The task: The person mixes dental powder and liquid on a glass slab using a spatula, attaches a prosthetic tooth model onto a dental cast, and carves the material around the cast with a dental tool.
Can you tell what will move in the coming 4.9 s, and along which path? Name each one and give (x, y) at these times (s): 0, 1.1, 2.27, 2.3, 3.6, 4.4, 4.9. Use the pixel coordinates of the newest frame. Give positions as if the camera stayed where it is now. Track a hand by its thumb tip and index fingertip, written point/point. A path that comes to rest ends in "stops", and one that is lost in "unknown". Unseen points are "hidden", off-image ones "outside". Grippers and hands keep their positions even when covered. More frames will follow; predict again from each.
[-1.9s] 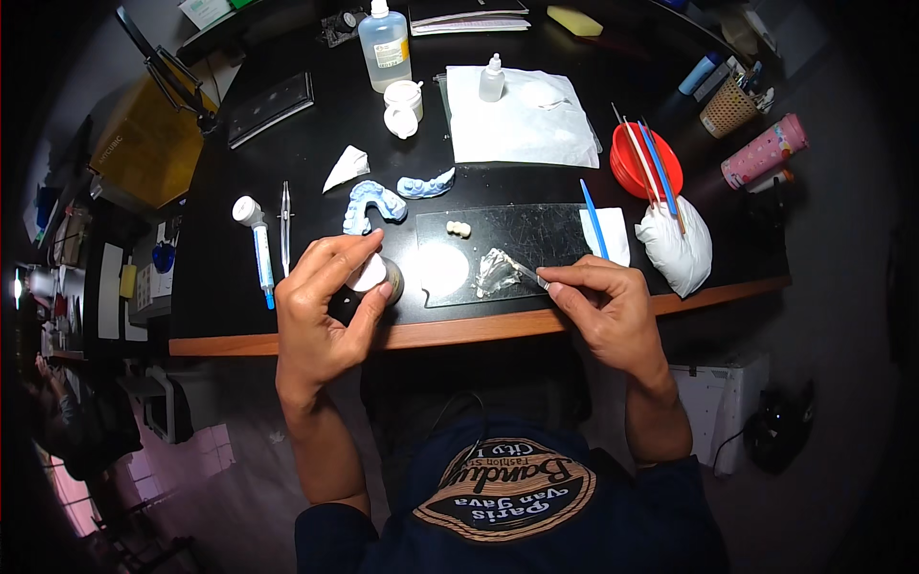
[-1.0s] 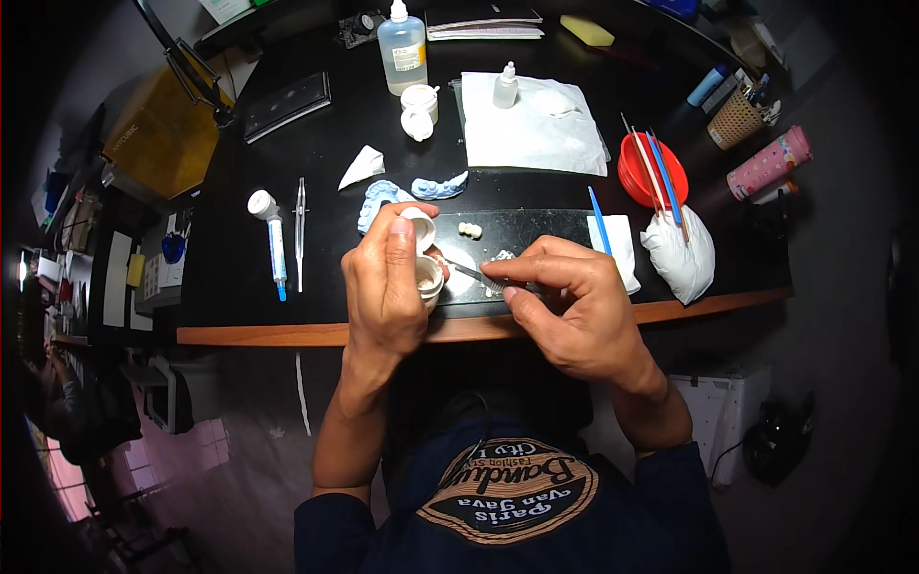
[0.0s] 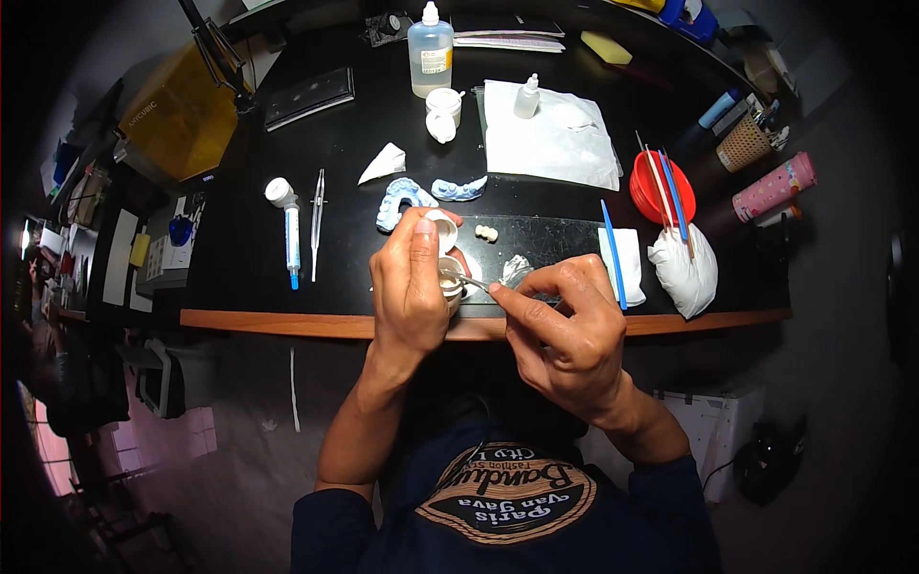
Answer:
metal mixing spatula: (492, 290) (515, 292) (550, 276) (551, 276) (545, 296) (542, 303) (494, 280)
left hand: (421, 210)/(458, 224) (403, 211)/(441, 218) (408, 217)/(443, 228) stops
right hand: (515, 311)/(494, 284) (541, 305)/(526, 283) (565, 280)/(558, 267) (565, 280)/(557, 267) (557, 296)/(548, 284) (548, 300)/(538, 288) (510, 289)/(495, 267)

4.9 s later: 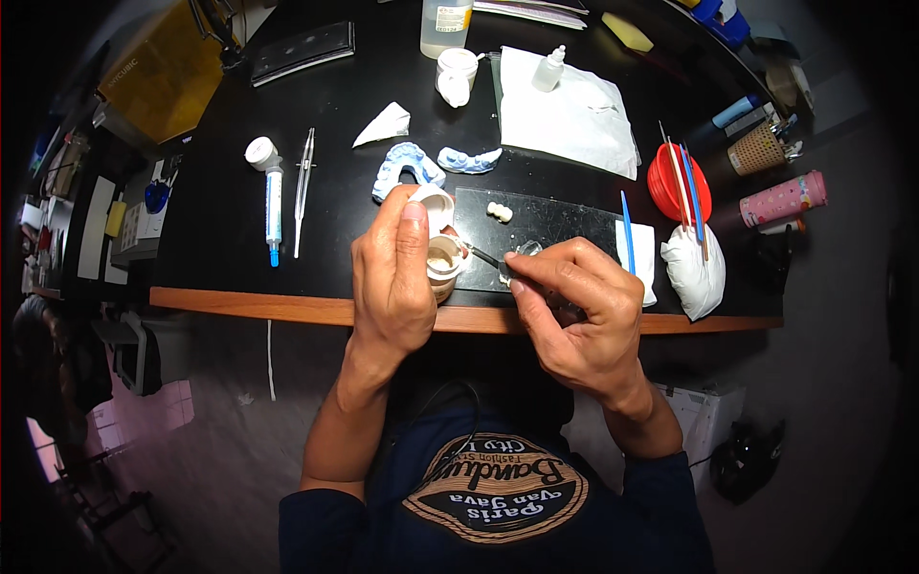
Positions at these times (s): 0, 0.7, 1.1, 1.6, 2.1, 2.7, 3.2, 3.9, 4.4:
metal mixing spatula: (505, 267) (495, 267) (496, 272) (495, 273) (510, 283) (486, 276) (486, 282) (586, 270) (575, 301)
right hand: (522, 278)/(510, 253) (511, 290)/(499, 261) (517, 294)/(499, 263) (519, 299)/(498, 271) (531, 309)/(514, 280) (511, 300)/(487, 273) (509, 306)/(487, 279) (595, 282)/(592, 260) (583, 312)/(583, 286)

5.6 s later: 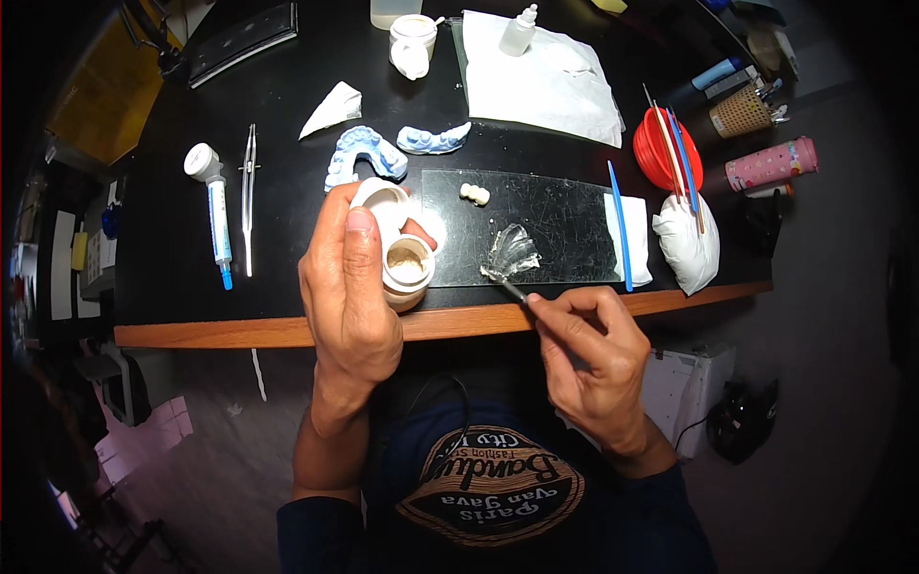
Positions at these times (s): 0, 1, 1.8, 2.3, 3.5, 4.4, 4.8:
metal mixing spatula: (526, 300) (526, 226) (489, 226) (492, 227) (528, 198) (514, 222) (488, 228)
left hand: (350, 198)/(403, 189) (343, 194)/(399, 190) (332, 190)/(398, 186) (335, 189)/(401, 185) (336, 191)/(396, 185) (353, 195)/(403, 185) (342, 192)/(397, 184)
right hand: (545, 319)/(535, 289) (563, 211)/(540, 208) (521, 196)/(489, 212) (528, 201)/(492, 213) (547, 191)/(518, 188) (528, 217)/(509, 203) (495, 229)/(491, 213)

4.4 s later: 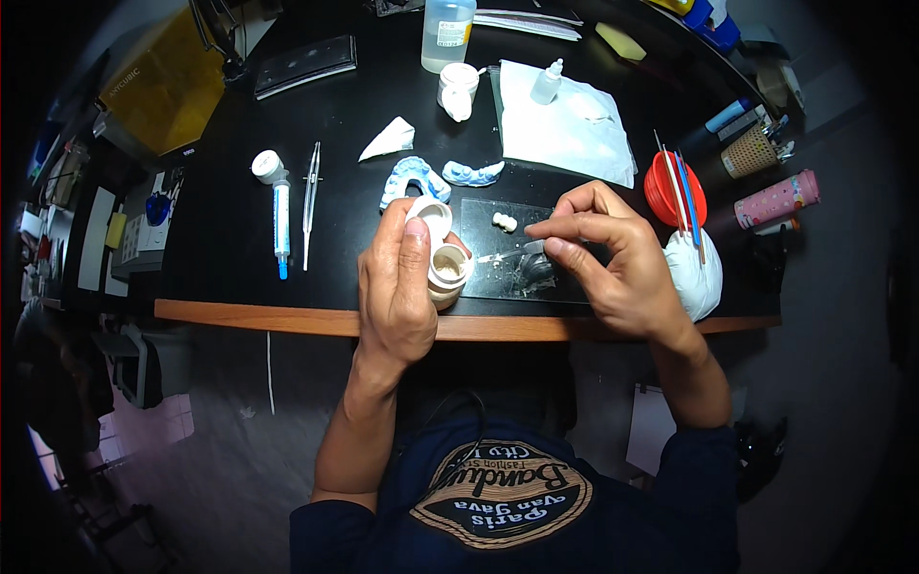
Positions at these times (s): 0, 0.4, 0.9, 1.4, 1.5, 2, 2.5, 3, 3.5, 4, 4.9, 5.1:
metal mixing spatula: (536, 247) (514, 249) (510, 254) (513, 261) (515, 263) (550, 250) (533, 243) (547, 242) (539, 243) (572, 250) (585, 270) (594, 283)
left hand: (408, 211)/(446, 209) (400, 208)/(442, 207) (399, 207)/(440, 207) (399, 206)/(442, 210) (399, 206)/(442, 210) (393, 207)/(438, 208) stops
right hand: (548, 243)/(532, 231) (520, 251)/(518, 237) (522, 261)/(514, 241) (546, 282)/(519, 251) (550, 284)/(523, 250) (560, 257)/(551, 238) (556, 241)/(539, 232) (560, 237)/(549, 235) (562, 235)/(545, 234) (586, 246)/(577, 242) (596, 271)/(590, 257) (604, 288)/(599, 271)

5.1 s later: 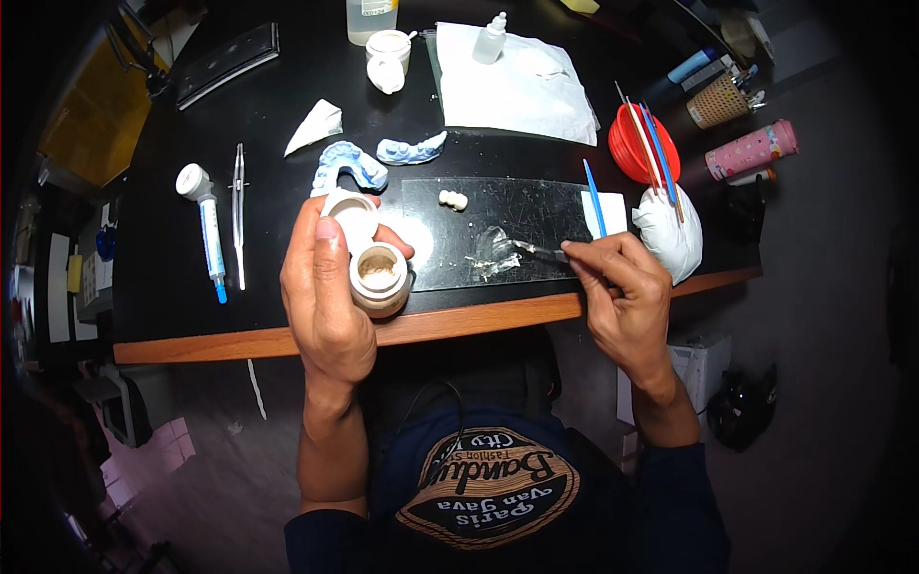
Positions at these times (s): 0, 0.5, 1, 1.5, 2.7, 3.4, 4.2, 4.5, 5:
metal mixing spatula: (561, 255) (550, 276) (543, 283) (525, 287) (521, 281) (458, 272) (456, 276) stops
right hand: (573, 259)/(566, 242) (563, 292)/(557, 264) (557, 303)/(549, 272) (540, 313)/(527, 273) (532, 289)/(522, 264) (479, 286)/(461, 257) (479, 304)/(459, 263) (482, 303)/(455, 268) (490, 312)/(451, 277)

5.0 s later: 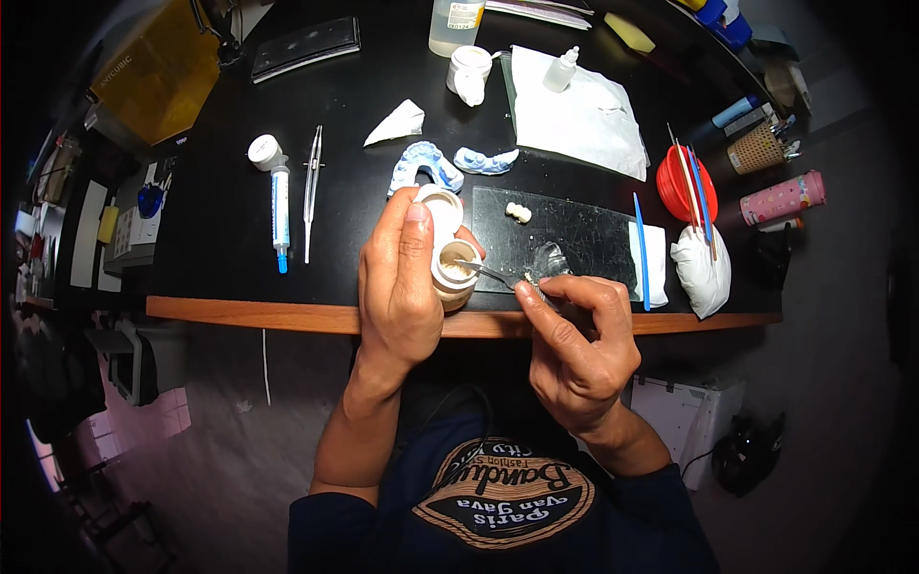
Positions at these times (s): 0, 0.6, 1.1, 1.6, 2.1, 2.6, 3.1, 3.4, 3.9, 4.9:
white flip-top powder jar: (455, 268) (454, 267) (447, 258) (433, 256) (442, 260) (443, 258) (442, 257) (439, 257) (437, 255) (443, 262)
metal mixing spatula: (513, 283) (539, 290) (621, 258) (568, 292) (570, 275) (553, 243) (555, 245) (567, 245) (578, 240) (603, 287)
left hand: (405, 195)/(453, 200) (404, 195)/(452, 201) (490, 260)/(440, 181) (472, 252)/(428, 180) (478, 258)/(438, 183) (480, 256)/(441, 188) (480, 254)/(440, 185) (476, 254)/(439, 185) (476, 251)/(440, 185) (482, 261)/(449, 185)
right hand: (540, 320)/(517, 280) (564, 321)/(546, 285) (623, 279)/(626, 254) (580, 303)/(579, 280) (592, 277)/(578, 261) (593, 228)/(557, 231) (590, 230)/(557, 238) (588, 236)/(566, 243) (597, 233)/(580, 230) (605, 288)/(608, 277)

